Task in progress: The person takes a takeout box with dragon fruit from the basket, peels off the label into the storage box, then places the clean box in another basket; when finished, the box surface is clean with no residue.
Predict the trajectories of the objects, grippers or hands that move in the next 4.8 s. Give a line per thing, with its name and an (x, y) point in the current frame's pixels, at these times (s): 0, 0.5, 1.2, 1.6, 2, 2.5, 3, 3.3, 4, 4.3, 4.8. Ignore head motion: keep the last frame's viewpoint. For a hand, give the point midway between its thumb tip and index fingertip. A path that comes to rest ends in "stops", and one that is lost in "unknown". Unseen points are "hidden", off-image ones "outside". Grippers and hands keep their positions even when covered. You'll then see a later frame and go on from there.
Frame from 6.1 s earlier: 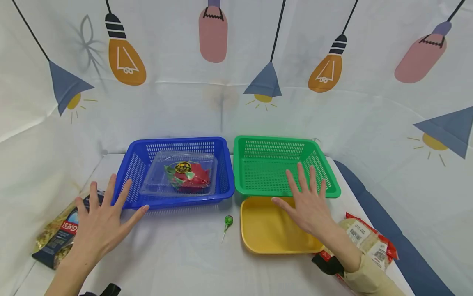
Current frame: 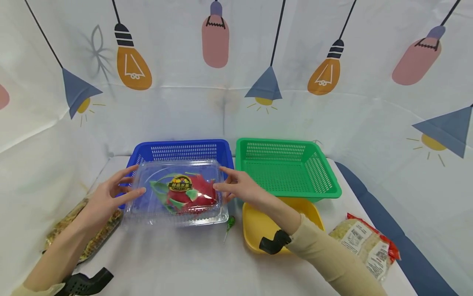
clear plastic box with dragon fruit: (178, 193) (177, 212) (177, 237) (178, 242) stops
round black and yellow label: (180, 183) (179, 204) (180, 228) (180, 237) (180, 235) (180, 234) (180, 235) (180, 235) (180, 234) (182, 232) (203, 224)
left hand: (136, 178) (136, 194) (140, 218) (145, 225) stops
right hand: (216, 177) (216, 194) (215, 218) (213, 226) (213, 225) (191, 230) (176, 238) (181, 230) (181, 229) (184, 227) (204, 220)

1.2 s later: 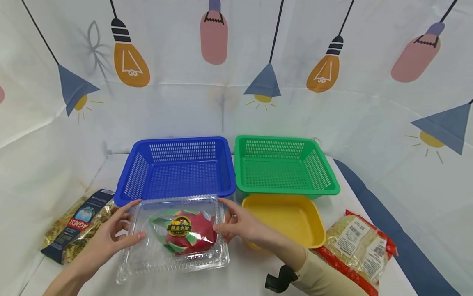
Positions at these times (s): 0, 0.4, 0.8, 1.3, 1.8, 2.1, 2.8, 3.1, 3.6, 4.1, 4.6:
round black and yellow label: (179, 226) (179, 235) (179, 233) (179, 232) (179, 232) (179, 233) (179, 232) (181, 230) (202, 221) (219, 214) (246, 212)
left hand: (138, 216) (144, 223) stops
right hand: (215, 216) (213, 224) (212, 223) (190, 228) (175, 236) (180, 228) (181, 227) (183, 225) (203, 218) (217, 219) (245, 216)

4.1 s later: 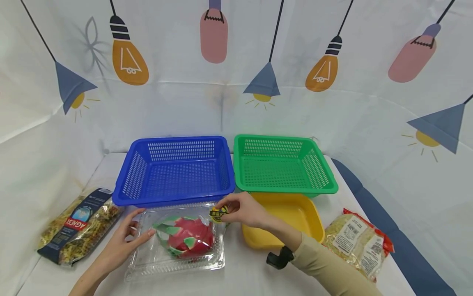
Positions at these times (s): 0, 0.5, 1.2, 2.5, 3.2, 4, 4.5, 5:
round black and yellow label: (219, 213) (246, 210) (255, 218) stops
right hand: (217, 218) (245, 215) (257, 222) (261, 224) (273, 223) (237, 215) (212, 216) (212, 218)

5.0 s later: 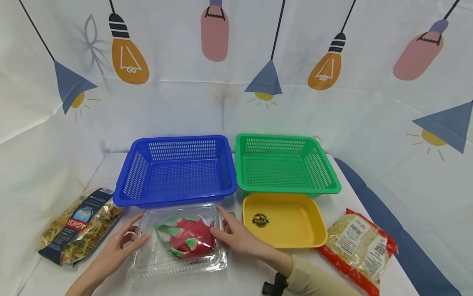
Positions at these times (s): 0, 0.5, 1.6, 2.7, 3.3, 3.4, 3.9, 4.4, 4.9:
clear plastic box with dragon fruit: (179, 238) (179, 243) (214, 226) (249, 200) (264, 180) (266, 178) (275, 166) (276, 159) (279, 163)
left hand: (142, 226) (142, 224) (173, 209) (209, 182) (228, 165) (231, 162) (240, 151) (245, 145) (250, 153)
right hand: (214, 219) (217, 222) (254, 205) (288, 183) (302, 166) (303, 164) (309, 152) (310, 145) (309, 153)

